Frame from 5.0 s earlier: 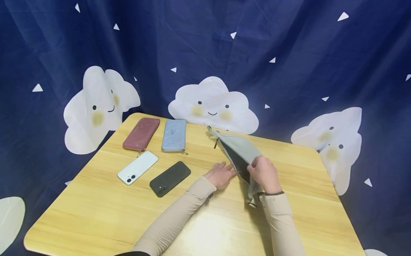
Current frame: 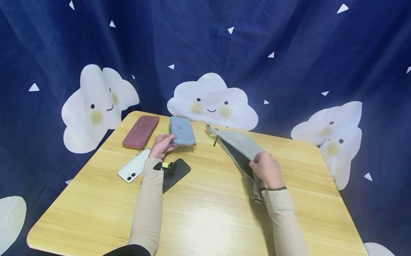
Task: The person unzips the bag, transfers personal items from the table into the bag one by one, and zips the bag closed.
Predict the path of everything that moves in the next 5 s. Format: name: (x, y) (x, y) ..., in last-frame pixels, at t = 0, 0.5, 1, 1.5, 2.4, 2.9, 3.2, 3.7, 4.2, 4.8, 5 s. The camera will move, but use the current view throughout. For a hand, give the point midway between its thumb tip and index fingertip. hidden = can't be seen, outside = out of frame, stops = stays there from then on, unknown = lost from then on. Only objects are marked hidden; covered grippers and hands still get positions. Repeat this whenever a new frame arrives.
light blue wallet: (182, 131) (187, 130) (193, 131) (197, 134) (207, 148) (213, 154) (218, 157) (224, 158) (229, 158) stops
left hand: (174, 136) (179, 136) (184, 137) (189, 141) (197, 154) (203, 159) (206, 163) (214, 164) (222, 165) (226, 166) (227, 166)
right hand: (257, 167) (257, 167) (257, 168) (256, 168) (257, 168) (256, 168) (255, 168) (253, 169) (253, 169) (251, 170) (248, 170)

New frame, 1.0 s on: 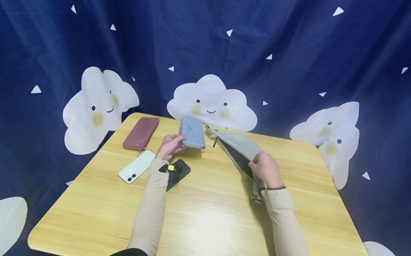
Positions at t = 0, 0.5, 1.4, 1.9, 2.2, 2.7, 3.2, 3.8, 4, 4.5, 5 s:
light blue wallet: (193, 132) (197, 135) (207, 148) (213, 154) (217, 158) (223, 158) (228, 158) stops
left hand: (184, 138) (188, 141) (197, 154) (203, 160) (206, 163) (214, 165) (222, 166) (226, 167) (227, 167) (229, 168) (231, 170)
right hand: (256, 168) (255, 168) (257, 168) (255, 168) (255, 168) (252, 169) (252, 169) (250, 170) (248, 170) (245, 166) (243, 166)

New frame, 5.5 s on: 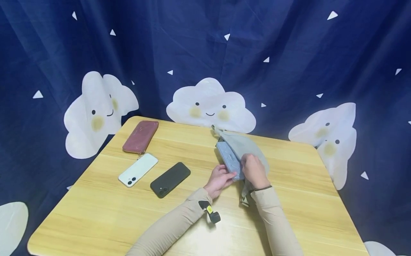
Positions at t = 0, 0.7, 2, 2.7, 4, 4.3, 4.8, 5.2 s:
left hand: (232, 171) (233, 170) (227, 163) stops

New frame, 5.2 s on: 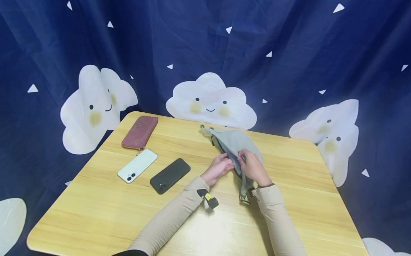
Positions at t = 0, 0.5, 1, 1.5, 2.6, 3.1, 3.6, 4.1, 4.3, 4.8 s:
left hand: (228, 159) (230, 159) (229, 157) (229, 155) (208, 142) (159, 122) (126, 126) (121, 134) (123, 135) (126, 140)

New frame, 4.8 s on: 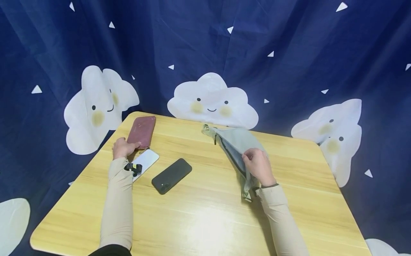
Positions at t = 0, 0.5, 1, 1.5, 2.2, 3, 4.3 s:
maroon wallet: (142, 132) (140, 133) (143, 132) (146, 132) (148, 132) (153, 128) (188, 132)
left hand: (128, 140) (130, 141) (132, 139) (138, 138) (140, 136) (144, 134) (175, 138)

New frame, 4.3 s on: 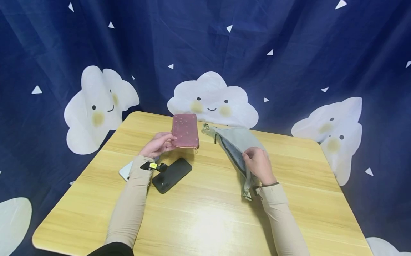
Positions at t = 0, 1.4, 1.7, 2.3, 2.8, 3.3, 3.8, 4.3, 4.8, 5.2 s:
grey fabric zip bag: (242, 143) (243, 143) (243, 143) (244, 143) (245, 143) (245, 142) (244, 142) (244, 141) (245, 141) (258, 143)
maroon wallet: (186, 131) (211, 158) (213, 158) (216, 156) (225, 154) (228, 154) stops
left hand: (174, 138) (199, 158) (201, 160) (205, 158) (215, 159) (221, 161) (227, 161) (228, 157) stops
right hand: (244, 155) (244, 155) (244, 155) (243, 155) (243, 154) (242, 154) (241, 155) (241, 155) (241, 156) (237, 144)

